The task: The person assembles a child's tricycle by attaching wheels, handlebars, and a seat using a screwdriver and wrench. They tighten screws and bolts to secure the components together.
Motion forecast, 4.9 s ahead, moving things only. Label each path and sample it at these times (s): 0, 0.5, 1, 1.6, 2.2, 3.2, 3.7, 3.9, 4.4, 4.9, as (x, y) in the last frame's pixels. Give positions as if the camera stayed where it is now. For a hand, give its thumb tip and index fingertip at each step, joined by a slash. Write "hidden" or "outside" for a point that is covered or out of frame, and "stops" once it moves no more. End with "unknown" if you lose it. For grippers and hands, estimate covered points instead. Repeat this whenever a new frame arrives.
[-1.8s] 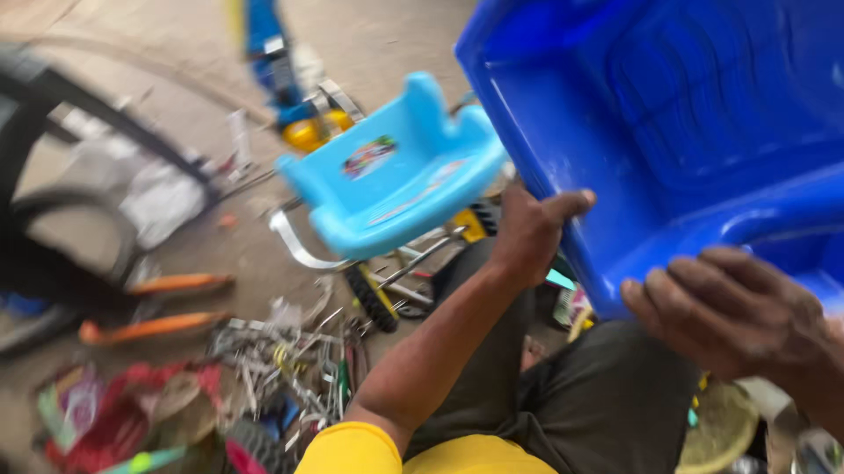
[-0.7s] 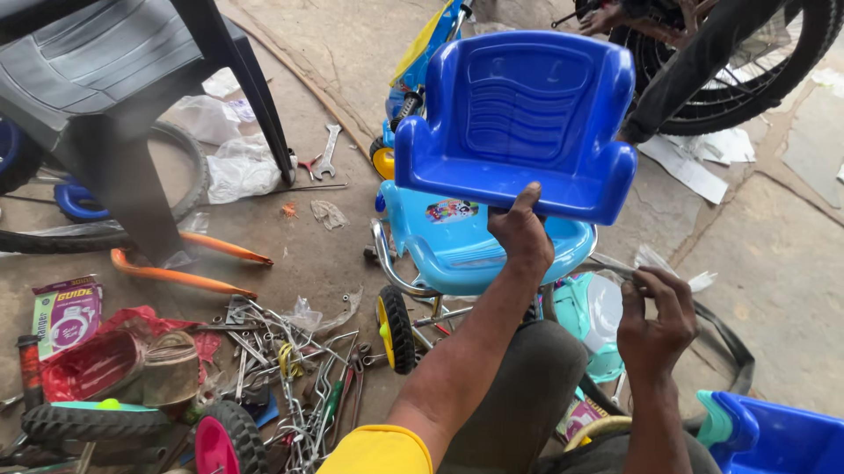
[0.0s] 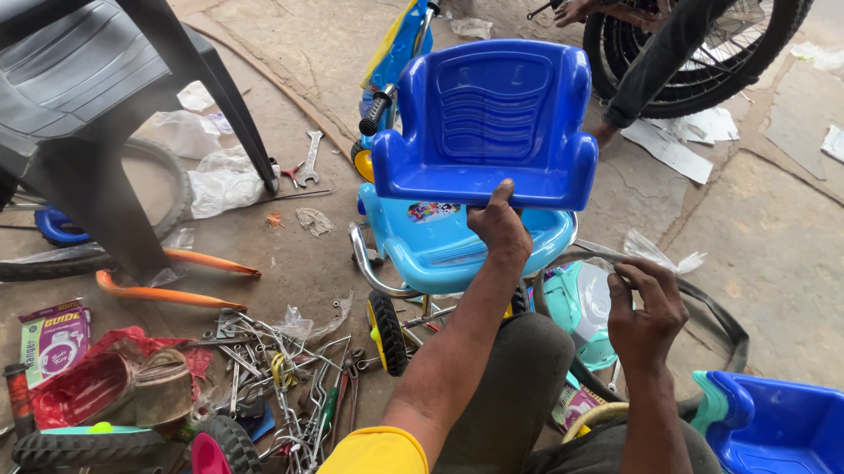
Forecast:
dark blue plastic seat: (485, 128) (491, 126) (615, 152) (721, 263) outside (760, 382) stops
left hand: (509, 181)/(488, 174) (513, 181)/(497, 178) (610, 228)/(591, 231) (667, 320)/(658, 321) (681, 338)/(670, 338) (630, 292)/(622, 294) (594, 292)/(593, 286) (597, 296)/(596, 290) (578, 303)/(578, 299) (485, 280)/(475, 249)
right hand: (615, 276)/(621, 267) (619, 277)/(624, 269) (750, 286)/(770, 268) (712, 342)/(755, 331) (839, 418)/outside (769, 421)/(789, 417) (665, 397)/(690, 383) (600, 380)/(617, 349) (601, 379)/(624, 363) (586, 307)/(587, 275)

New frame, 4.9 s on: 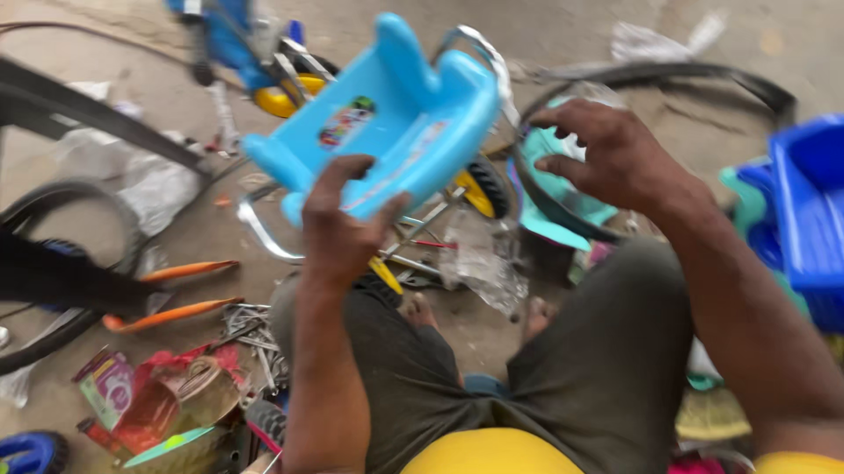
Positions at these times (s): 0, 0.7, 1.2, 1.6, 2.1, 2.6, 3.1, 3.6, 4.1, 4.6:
light blue and yellow tricycle: (356, 138) (356, 141) (352, 134) (393, 90) (420, 69) (422, 56) (426, 54) (422, 55) (381, 106) (372, 144)
left hand: (399, 195)/(369, 163) (428, 219)/(405, 172) (199, 75)/(211, 82) (289, 31)/(286, 14) (366, 93)/(352, 72) (370, 103)/(357, 86) (380, 112)/(367, 96) (361, 78)/(348, 53) (414, 188)/(391, 133) (478, 204)/(470, 142)
right hand: (548, 165)/(537, 124) (482, 153)/(454, 120) (421, 186)/(400, 170) (499, 92)/(504, 66) (536, 65)/(547, 41) (540, 61)/(546, 36) (541, 60)/(546, 37) (539, 60)/(543, 36) (474, 153)/(460, 122) (578, 132)/(575, 92)

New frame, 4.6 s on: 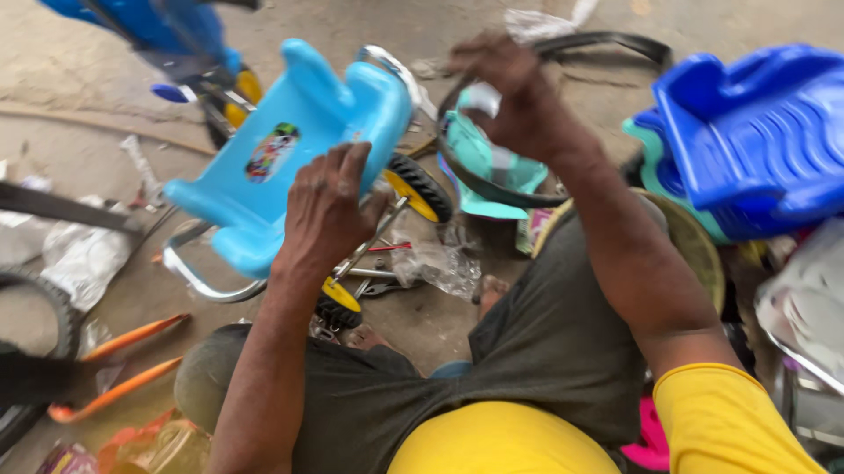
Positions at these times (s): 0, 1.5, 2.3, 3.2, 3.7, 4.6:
light blue and yellow tricycle: (277, 165) (441, 186) stops
left hand: (392, 199)/(368, 142) (698, 315)/(703, 315) (687, 305)/(696, 301) (687, 309)/(687, 297) (669, 298)/(669, 287) (670, 309)/(670, 297)
right hand: (466, 113)/(450, 77) (656, 442)/(689, 468) unknown

